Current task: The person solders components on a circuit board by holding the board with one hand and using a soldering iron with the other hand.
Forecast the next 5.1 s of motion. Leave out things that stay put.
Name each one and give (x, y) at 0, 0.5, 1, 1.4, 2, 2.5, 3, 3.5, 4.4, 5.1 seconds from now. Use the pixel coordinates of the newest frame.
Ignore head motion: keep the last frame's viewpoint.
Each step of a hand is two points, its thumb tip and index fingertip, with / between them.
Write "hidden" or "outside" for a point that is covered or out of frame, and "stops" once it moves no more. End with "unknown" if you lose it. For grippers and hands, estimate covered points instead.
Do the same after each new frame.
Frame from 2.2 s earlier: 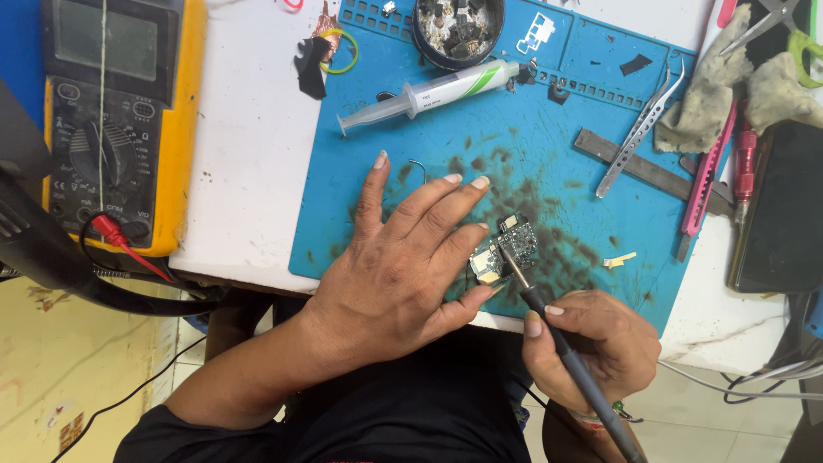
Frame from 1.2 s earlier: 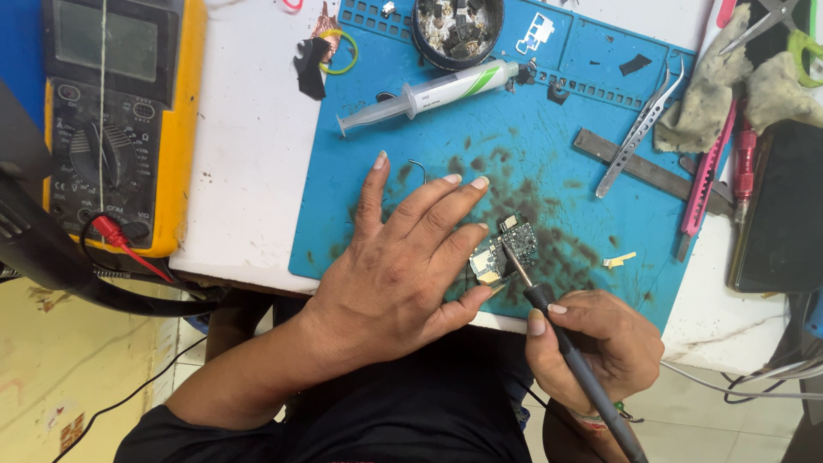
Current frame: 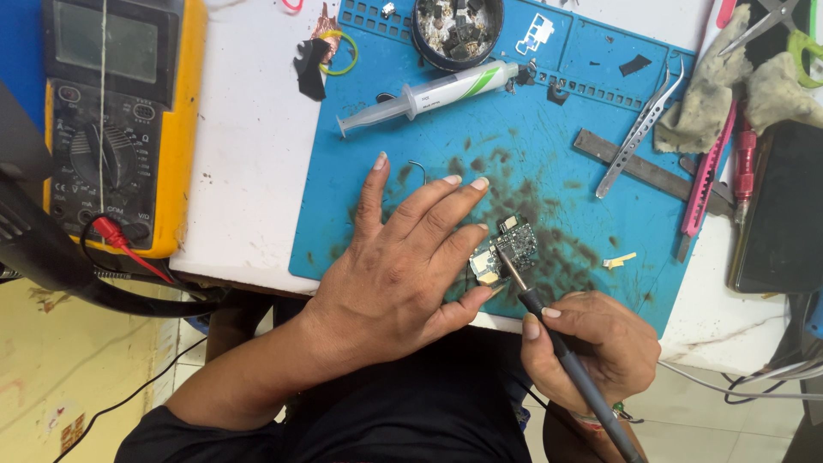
soldering iron with dark grey handle: (566, 358) (567, 356) (569, 355) (571, 353) (563, 357) (570, 354) (564, 357) (567, 356) (569, 355) (597, 339)
right hand: (535, 307)/(559, 312) (536, 308)/(560, 310) (539, 306)/(561, 309) (540, 306)/(563, 310) (535, 308)/(557, 312) (540, 306)/(562, 310) (535, 308)/(559, 313) (537, 308)/(562, 311) (541, 307)/(563, 310) (563, 291)/(586, 268)

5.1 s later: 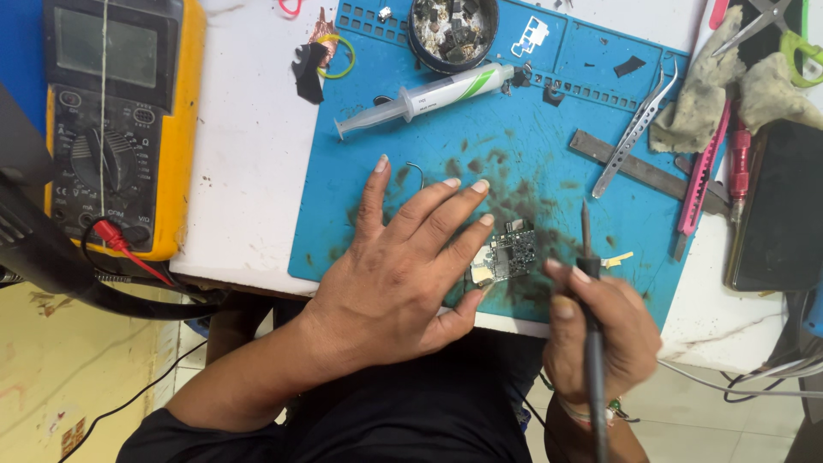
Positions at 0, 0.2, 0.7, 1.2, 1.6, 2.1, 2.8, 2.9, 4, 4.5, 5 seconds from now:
soldering iron with dark grey handle: (593, 334) (564, 324) (591, 335) (589, 351) (585, 348) stops
small green circuit board: (503, 253) (504, 250) (494, 233) stops
left hand: (478, 299)/(480, 223) (471, 292)/(483, 212) (486, 286)/(479, 221) (488, 280)/(481, 225) (484, 277)/(476, 241) unknown
right hand: (559, 288)/(581, 265) (538, 281)/(562, 248) (564, 310)/(603, 277) (552, 305)/(571, 297) (546, 302)/(565, 294) stops

